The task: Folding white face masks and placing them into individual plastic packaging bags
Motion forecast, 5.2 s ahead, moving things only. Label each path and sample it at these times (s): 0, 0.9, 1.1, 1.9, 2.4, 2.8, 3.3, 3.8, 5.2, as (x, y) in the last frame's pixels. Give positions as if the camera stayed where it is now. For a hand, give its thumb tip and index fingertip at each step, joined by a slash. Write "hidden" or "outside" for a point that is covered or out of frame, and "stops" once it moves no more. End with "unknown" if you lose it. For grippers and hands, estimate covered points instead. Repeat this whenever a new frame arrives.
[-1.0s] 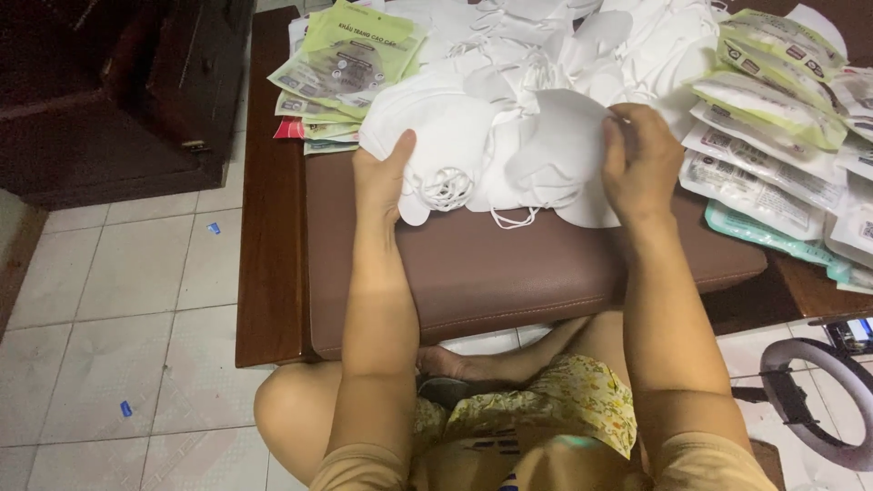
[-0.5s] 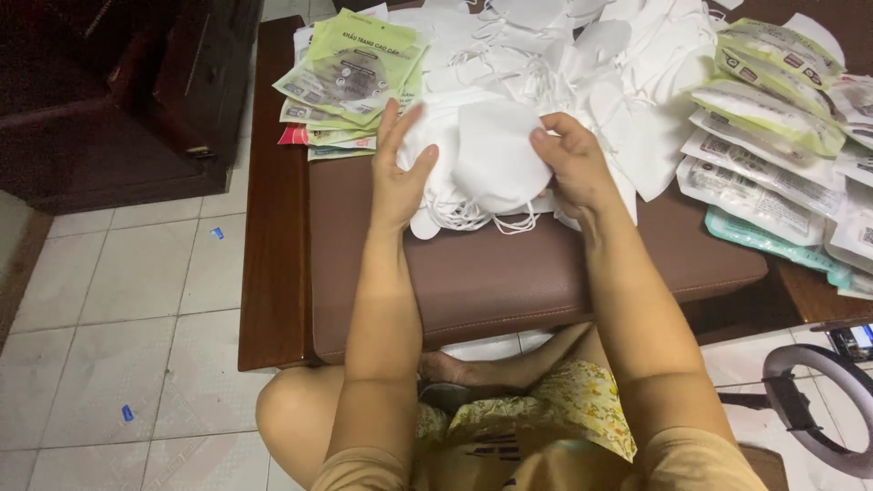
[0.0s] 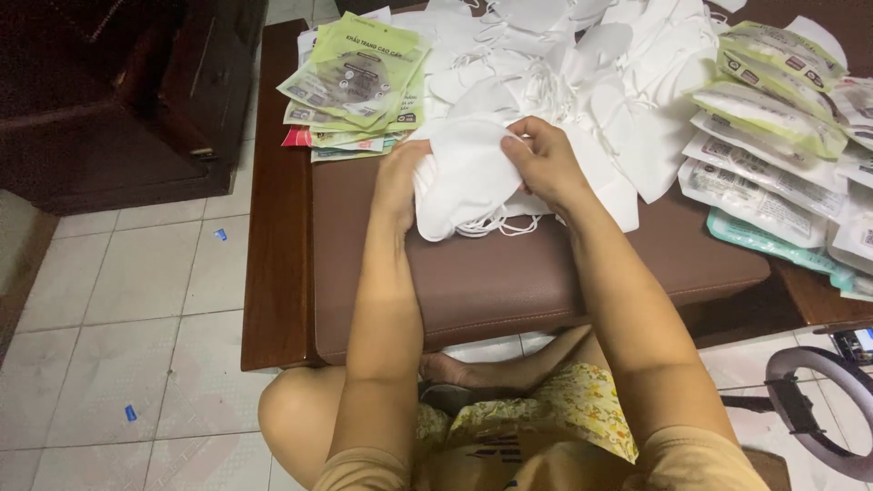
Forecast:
stack of white face masks: (457, 177) (444, 158) (442, 160) (450, 174) (443, 167) (421, 153) (436, 167) (437, 156) (345, 119)
white folded face mask: (472, 169) (449, 149) (447, 151) hidden hidden hidden hidden hidden hidden
white folded face mask: hidden (543, 168) (546, 167) (464, 150) (447, 159) (418, 146) hidden hidden hidden
white folded face mask: hidden hidden hidden hidden hidden (519, 172) (551, 130) (450, 149) (348, 113)
left hand: (422, 148)/(437, 149) (414, 135)/(410, 137) (422, 139)/(417, 153) (435, 153)/(427, 150) (421, 150)/(408, 146) (409, 146)/(403, 128) (426, 144)/(420, 125) (419, 136)/(417, 117) (333, 114)/(272, 92)
right hand: (508, 140)/(506, 139) (569, 169)/(587, 141) (587, 139)/(593, 131) (499, 123)/(501, 111) (555, 141)/(554, 135) (556, 132)/(548, 133) (609, 72)/(605, 64) (482, 111)/(478, 104) (454, 156)/(465, 111)

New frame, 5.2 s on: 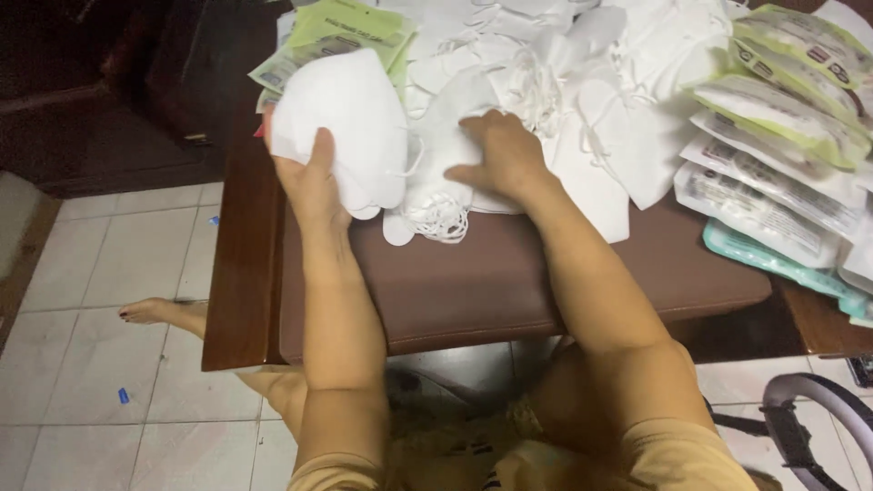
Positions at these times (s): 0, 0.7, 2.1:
stack of white face masks: (341, 132) (400, 155) (377, 156)
white folded face mask: (456, 125) (463, 105) (380, 145)
left hand: (328, 127)/(265, 105) (377, 144)/(374, 129) (362, 148)/(358, 136)
right hand: (453, 170)/(466, 123) (495, 106)/(506, 76) (528, 78)/(534, 72)

